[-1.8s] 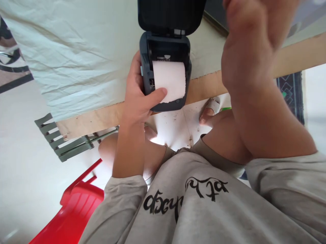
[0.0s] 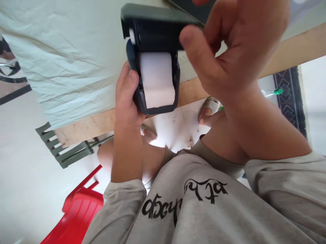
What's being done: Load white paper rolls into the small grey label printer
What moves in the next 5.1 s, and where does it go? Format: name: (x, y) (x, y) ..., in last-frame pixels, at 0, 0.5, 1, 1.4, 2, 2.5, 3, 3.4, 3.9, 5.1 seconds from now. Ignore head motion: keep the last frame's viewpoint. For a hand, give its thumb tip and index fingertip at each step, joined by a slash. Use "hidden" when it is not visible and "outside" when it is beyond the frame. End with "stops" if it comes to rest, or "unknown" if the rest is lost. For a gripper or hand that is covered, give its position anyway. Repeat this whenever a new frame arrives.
small grey label printer: (154, 71) (155, 71) (158, 76) (148, 69) (150, 72) (155, 72) (154, 71) (157, 71) (154, 73) (158, 72)
thin white paper roll with wide black core: (156, 72) (157, 74) (163, 78) (204, 32) (190, 49) stops
thick white paper roll with narrow core: hidden hidden hidden hidden hidden hidden (283, 23) (279, 26) (175, 46) (161, 84)
left hand: (126, 65)/(145, 63) (135, 67)/(146, 60) (135, 65)/(149, 63) (122, 63)/(141, 61) (124, 66)/(138, 60) (126, 61)/(144, 61) (124, 64)/(144, 61) (134, 64)/(144, 54) (136, 65)/(145, 59) (158, 92)/(143, 55)
right hand: (193, 27)/(185, 15) (167, 54)/(169, 54) (178, 81)/(166, 56) (190, 48)/(192, 37) unknown

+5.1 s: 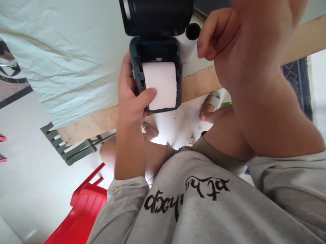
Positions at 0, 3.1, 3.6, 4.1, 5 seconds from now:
small grey label printer: (156, 68) (151, 77) (147, 67) (147, 66) (141, 65)
thin white paper roll with wide black core: (190, 41) (190, 41) (190, 41) (190, 41) (195, 51)
thick white paper roll with narrow core: (160, 80) (168, 64) (228, 25) outside outside
left hand: (157, 89)/(141, 50) (124, 62)/(144, 60) (119, 59)/(144, 55) (117, 58)/(139, 57) (112, 58)/(134, 55)

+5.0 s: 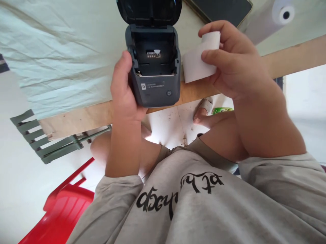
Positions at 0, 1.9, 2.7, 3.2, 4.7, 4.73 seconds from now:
small grey label printer: (154, 61) (161, 60) (165, 62) (164, 62) (164, 68) (164, 68)
thin white paper roll with wide black core: (205, 56) hidden (170, 66) (169, 71) (167, 96) (167, 95)
left hand: (125, 48)/(150, 49) (148, 54)/(151, 45) (148, 61)/(157, 48) (168, 83)/(154, 51) (131, 62)/(153, 54) (132, 62)/(152, 53)

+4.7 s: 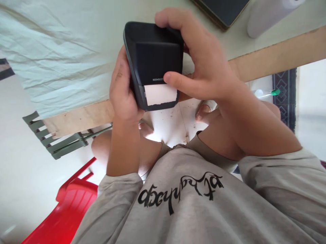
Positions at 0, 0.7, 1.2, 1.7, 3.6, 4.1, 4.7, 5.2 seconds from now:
thin white paper roll with wide black core: (160, 94) (157, 96) (158, 94) (157, 65) (203, 38) stops
thick white paper roll with narrow core: (273, 16) (273, 16) (273, 16) (273, 16) hidden (284, 23) (204, 88) (207, 77)
left hand: (121, 59)/(142, 49) (122, 61)/(133, 55) (118, 55)/(137, 49) (131, 63)/(141, 45) (133, 61)/(136, 40) (134, 61)/(142, 44) (134, 60)/(141, 41) (135, 60)/(140, 41)
right hand: (172, 73)/(157, 24) (176, 84)/(148, 24) (176, 79)/(158, 24) unknown

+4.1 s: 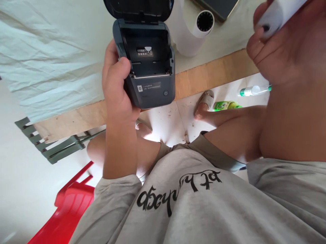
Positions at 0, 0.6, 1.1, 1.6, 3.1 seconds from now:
thick white paper roll with narrow core: (280, 15) (199, 86) (202, 74) (155, 32) (153, 73)
left hand: (123, 59)/(130, 40) (123, 58)/(130, 37) (124, 57)/(128, 37) (125, 59)/(127, 40) (149, 96)/(128, 43)
right hand: outside (203, 71)/(186, 70) (207, 56)/(186, 53) (165, 53)/(146, 6) unknown

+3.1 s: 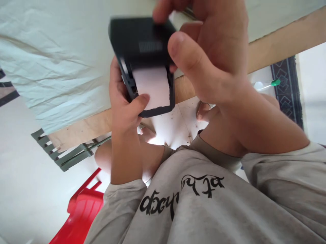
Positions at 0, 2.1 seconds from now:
small grey label printer: (146, 68) (157, 85)
left hand: (150, 102)/(128, 57) (139, 57)/(135, 41)

